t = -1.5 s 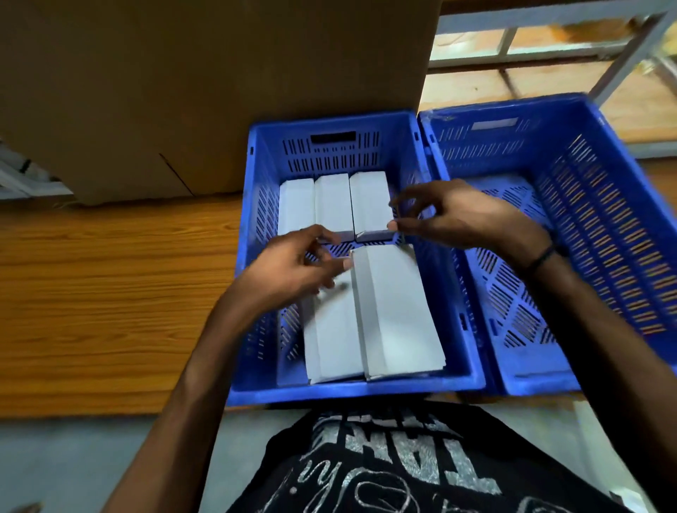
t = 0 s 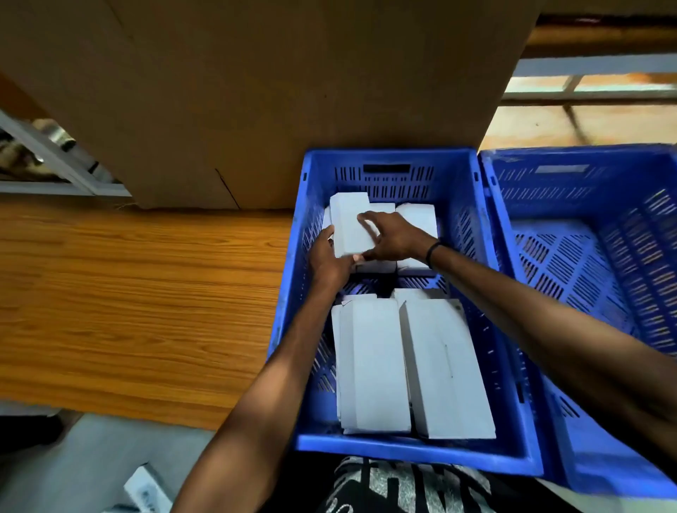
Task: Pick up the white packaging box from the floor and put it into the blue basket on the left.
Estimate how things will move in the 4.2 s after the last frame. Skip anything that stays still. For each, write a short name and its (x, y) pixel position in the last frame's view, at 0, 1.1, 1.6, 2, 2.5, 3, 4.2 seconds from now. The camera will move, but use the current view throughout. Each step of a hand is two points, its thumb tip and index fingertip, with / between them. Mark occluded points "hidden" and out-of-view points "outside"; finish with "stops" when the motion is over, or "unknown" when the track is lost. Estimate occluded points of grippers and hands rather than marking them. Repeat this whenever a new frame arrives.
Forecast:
white packaging box: (376, 365) (376, 365) (370, 362) (371, 360) (354, 281) (385, 220) (378, 229)
left hand: (361, 263)/(334, 233) (349, 266)/(351, 268) (363, 336)/(336, 320) (365, 345)/(337, 361) (352, 264)/(317, 268) (384, 229)/(362, 207) (353, 254)/(364, 230)
right hand: (357, 260)/(363, 214) (351, 251)/(356, 221) (385, 319)/(376, 294) (379, 315)/(376, 288) (358, 270)/(377, 230) (389, 267)/(393, 201) (397, 267)/(403, 214)

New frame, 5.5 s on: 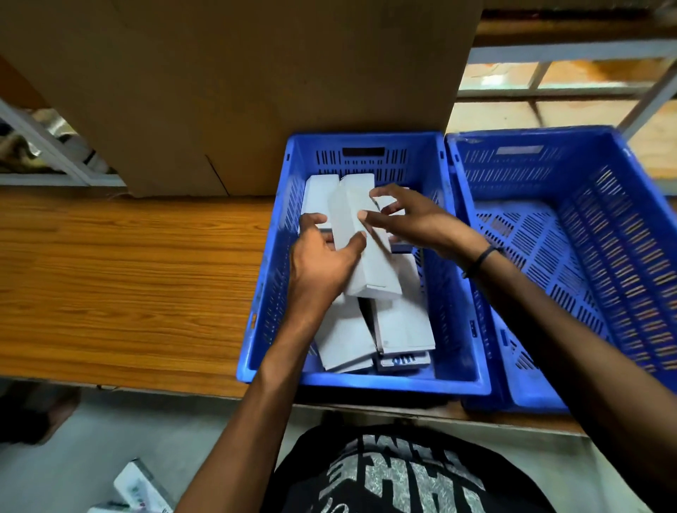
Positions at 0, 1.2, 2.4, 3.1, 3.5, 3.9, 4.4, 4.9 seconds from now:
white packaging box: (365, 241) (389, 173) (391, 183) (398, 193) stops
white packaging box: (403, 312) (403, 312) (403, 312) (401, 303) (401, 295) (376, 241) (362, 194) (365, 189)
left hand: (362, 230)/(330, 220) (385, 221)/(369, 185) (380, 234)/(379, 207) (387, 292)/(369, 284) (387, 269)/(376, 247) (365, 212)/(351, 194) (349, 181)/(348, 173) (362, 201)/(324, 169)
right hand: (358, 212)/(367, 195) (388, 203)/(403, 166) (406, 220)/(403, 189) (395, 281)/(406, 247) (398, 273)/(393, 241) (367, 245)/(367, 180) (360, 188)/(358, 153) (363, 185)/(364, 157)

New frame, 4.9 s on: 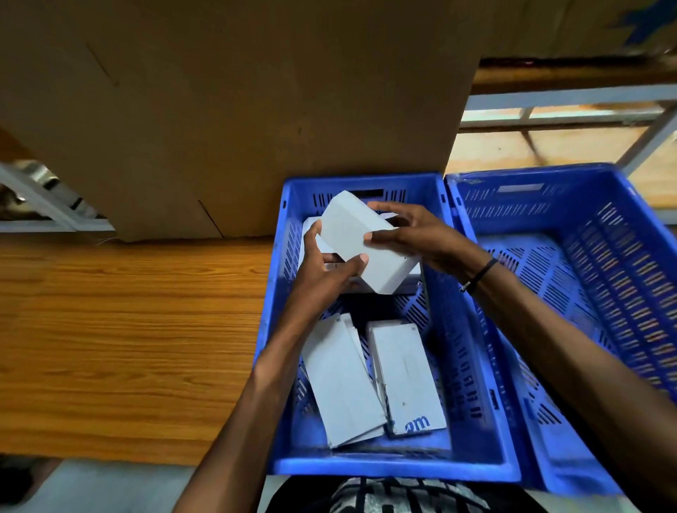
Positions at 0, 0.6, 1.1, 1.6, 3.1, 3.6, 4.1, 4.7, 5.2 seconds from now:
white packaging box: (368, 242) (368, 251) (347, 240) (334, 234) (314, 231) stops
white packaging box: (343, 381) (343, 381) (343, 381) (343, 381) (341, 375) (343, 350) (349, 295) (353, 260) (359, 228)
left hand: (366, 257)/(323, 222) (348, 252)/(334, 233) (326, 259)/(315, 250) (320, 278)/(304, 259) (321, 367)/(298, 327) (317, 349)/(303, 318) (335, 289)/(328, 278) (361, 278)/(332, 243) (363, 278)/(336, 232)
right hand: (366, 240)/(365, 208) (379, 224)/(385, 211) (349, 243)/(378, 199) (324, 252)/(344, 206) (343, 337)/(345, 309) (351, 328)/(346, 276) (349, 283)/(349, 258) (376, 240)/(368, 222) (372, 249)/(379, 207)

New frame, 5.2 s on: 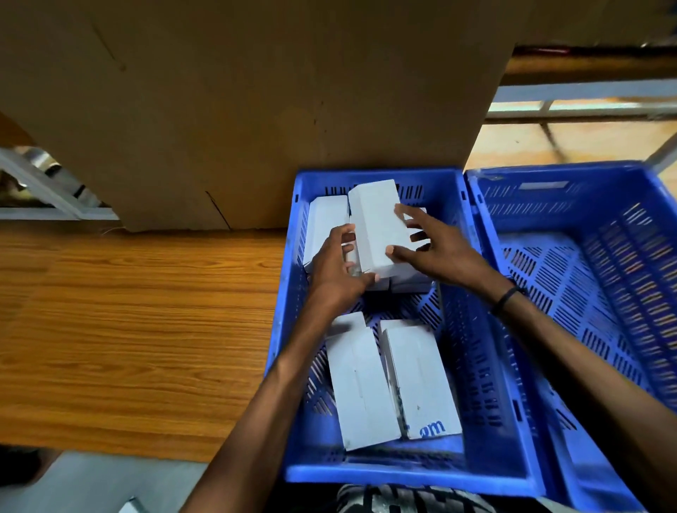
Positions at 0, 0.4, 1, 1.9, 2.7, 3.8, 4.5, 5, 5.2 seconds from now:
white packaging box: (381, 228) (370, 227) (368, 231) (370, 220) stops
white packaging box: (363, 388) (363, 388) (363, 388) (362, 378) (366, 300) (392, 231) (420, 222) (414, 230) (412, 230)
left hand: (379, 279)/(351, 229) (361, 271)/(351, 228) (352, 270)/(353, 233) (344, 347)/(329, 335) (386, 309)/(356, 244) (395, 273)/(367, 217) (406, 276)/(397, 225) (405, 271)/(398, 232) (402, 269)/(398, 241)
right hand: (390, 249)/(398, 205) (379, 268)/(379, 220) (374, 268)/(381, 223) (361, 346)/(360, 322) (385, 263)/(390, 241) (398, 274)/(411, 230) (420, 274)/(426, 224) (428, 270)/(425, 214) (428, 268)/(419, 215)

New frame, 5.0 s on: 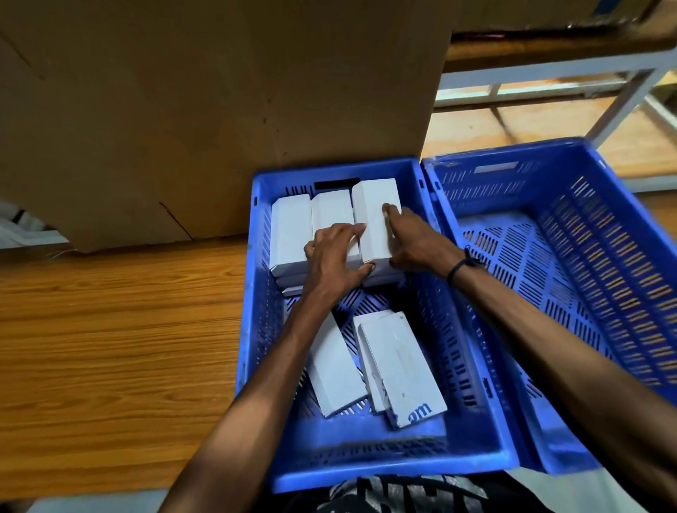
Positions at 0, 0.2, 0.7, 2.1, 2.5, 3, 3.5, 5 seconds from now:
white box with blue lettering: (403, 369) (403, 369) (403, 369) (367, 320) (364, 280) (353, 255) (351, 234) (285, 219)
left hand: (373, 264)/(362, 225) (369, 263)/(363, 235) (364, 263)/(358, 231) (345, 313)/(334, 286) (373, 330)/(341, 269) (377, 320)/(327, 245) (359, 284)/(325, 245) (287, 276)/(281, 253)
right hand: (395, 261)/(387, 206) (395, 259)/(381, 207) (390, 270)/(380, 210) (351, 301)/(351, 269) (365, 249)/(355, 230) (374, 224)/(370, 206) (373, 223)/(364, 208) (298, 261)/(303, 208)

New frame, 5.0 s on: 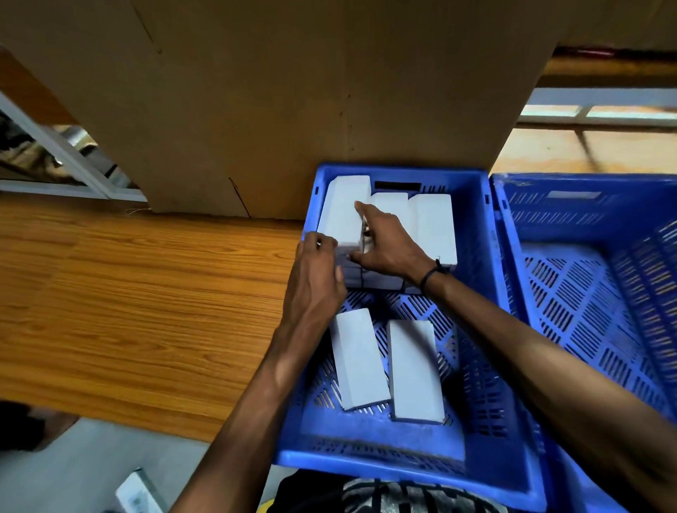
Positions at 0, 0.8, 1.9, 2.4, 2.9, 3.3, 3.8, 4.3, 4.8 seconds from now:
white packaging box: (415, 370) (415, 370) (400, 341) (406, 314) (410, 282) (407, 262) (405, 239) (397, 214) (386, 217)
left hand: (336, 268)/(333, 244) (370, 321)/(366, 308) (402, 330)/(391, 311) (392, 310)/(376, 258) (371, 279)/(356, 280) (384, 288)/(359, 256) (410, 282)/(372, 260) (382, 262)/(368, 243) (374, 261)/(365, 236)
right hand: (347, 256)/(361, 205) (405, 288)/(407, 277) (415, 332)/(422, 297) (427, 314)/(436, 290) (447, 273)/(450, 260) (435, 227)/(458, 213) (409, 256)/(452, 217) (407, 221)/(424, 197) (399, 224)/(411, 202)

